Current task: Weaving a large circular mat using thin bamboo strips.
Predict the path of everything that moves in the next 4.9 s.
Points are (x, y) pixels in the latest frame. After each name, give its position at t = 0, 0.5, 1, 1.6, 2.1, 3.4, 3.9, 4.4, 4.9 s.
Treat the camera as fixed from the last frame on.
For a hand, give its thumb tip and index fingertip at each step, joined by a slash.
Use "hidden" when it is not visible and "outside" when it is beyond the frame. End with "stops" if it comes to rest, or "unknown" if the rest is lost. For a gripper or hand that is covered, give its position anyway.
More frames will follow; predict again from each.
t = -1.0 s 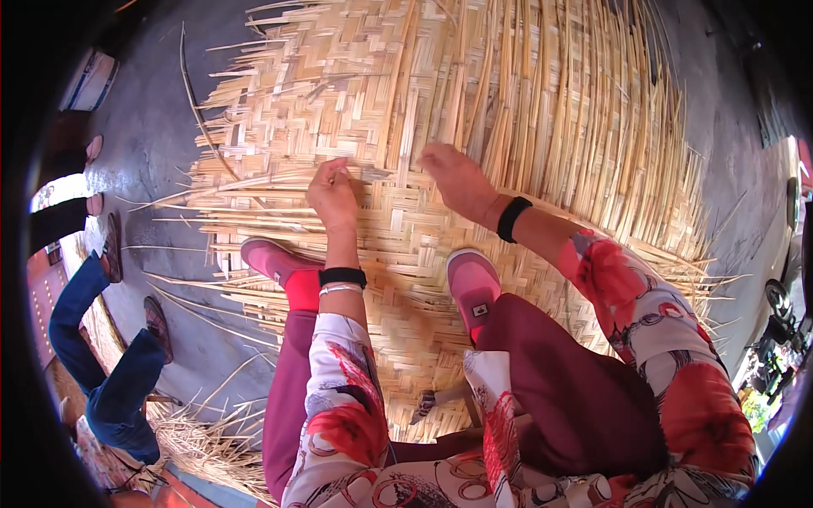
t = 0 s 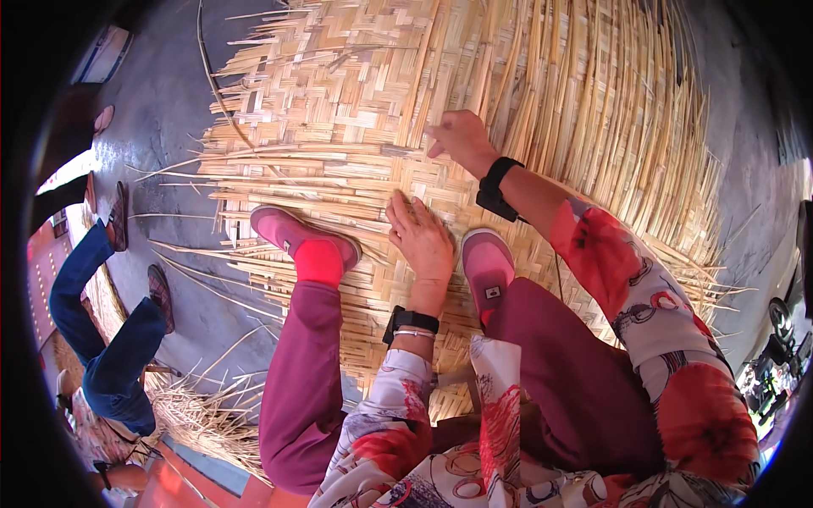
left hand: (431, 219)/(410, 198) (438, 218)/(415, 189) (436, 217)/(397, 178) (447, 241)/(435, 208) unknown
right hand: (423, 127)/(438, 139) (416, 124)/(424, 130) (456, 168)/(452, 156) (495, 181)/(493, 150) (589, 294)/(606, 279) (663, 293)/(642, 281) (664, 277)/(649, 277) (666, 273)/(652, 272) (662, 273)/(647, 271)

